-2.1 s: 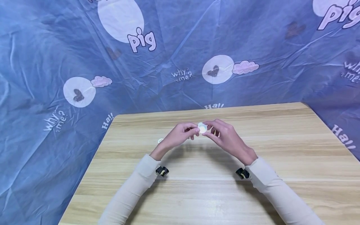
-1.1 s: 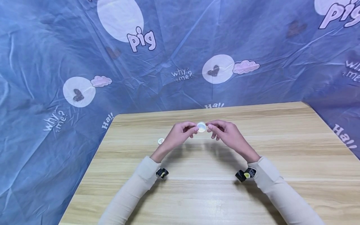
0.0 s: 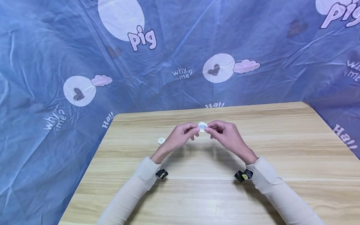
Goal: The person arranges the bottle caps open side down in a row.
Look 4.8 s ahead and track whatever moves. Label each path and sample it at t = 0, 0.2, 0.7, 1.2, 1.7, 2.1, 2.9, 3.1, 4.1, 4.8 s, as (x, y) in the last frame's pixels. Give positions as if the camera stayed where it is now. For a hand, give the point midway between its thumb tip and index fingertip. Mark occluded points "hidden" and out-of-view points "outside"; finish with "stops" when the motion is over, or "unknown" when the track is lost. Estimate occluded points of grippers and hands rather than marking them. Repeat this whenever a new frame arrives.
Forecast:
white bottle cap with green logo: (202, 127) (202, 127) (201, 129) (201, 130) (200, 128) (201, 127) (201, 128) (201, 129) (202, 138) (202, 139)
left hand: (203, 130) (202, 131) (202, 131) (203, 132) (201, 129) (204, 129) (203, 130) (203, 132) (204, 140) (204, 142)
right hand: (209, 130) (209, 130) (208, 134) (207, 134) (208, 128) (207, 130) (207, 131) (206, 132) (207, 140) (207, 141)

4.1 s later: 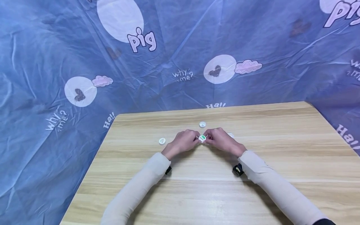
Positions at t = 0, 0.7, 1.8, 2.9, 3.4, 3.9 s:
white bottle cap with green logo: (202, 138) (203, 139) (200, 144) hidden hidden (202, 145)
left hand: (205, 141) (205, 142) (203, 147) (224, 141) (230, 142) (231, 146)
right hand: (208, 141) (208, 142) (206, 146) (230, 141) (237, 143) (236, 144)

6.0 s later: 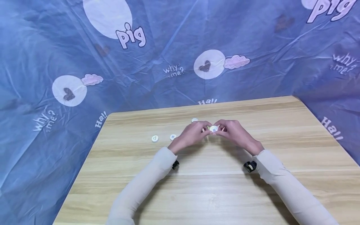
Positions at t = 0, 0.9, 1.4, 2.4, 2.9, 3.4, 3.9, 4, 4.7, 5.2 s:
white bottle cap with gray mark: (214, 129) (210, 123) stops
left hand: (217, 130) (213, 125) (210, 125) (210, 125) (210, 126) (209, 126) (208, 124) (208, 124) (210, 125) (211, 126)

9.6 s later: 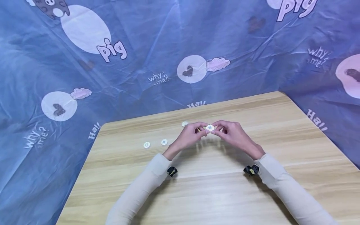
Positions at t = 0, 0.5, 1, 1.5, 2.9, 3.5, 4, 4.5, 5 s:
white bottle cap with gray mark: (210, 128) (214, 131) (214, 137) (213, 138) stops
left hand: (214, 130) (217, 133) (218, 139) (216, 139) (211, 135) (191, 124) (184, 122) stops
right hand: (216, 130) (221, 132) (221, 139) (220, 140) (218, 138) (212, 131) (205, 128) (201, 127) (200, 128)

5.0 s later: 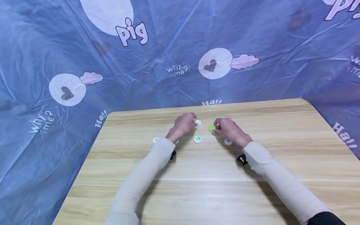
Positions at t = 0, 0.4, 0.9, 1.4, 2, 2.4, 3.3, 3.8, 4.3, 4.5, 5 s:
left hand: (200, 121) (209, 128) (212, 129) (213, 129) (212, 127) (214, 129) (213, 129) stops

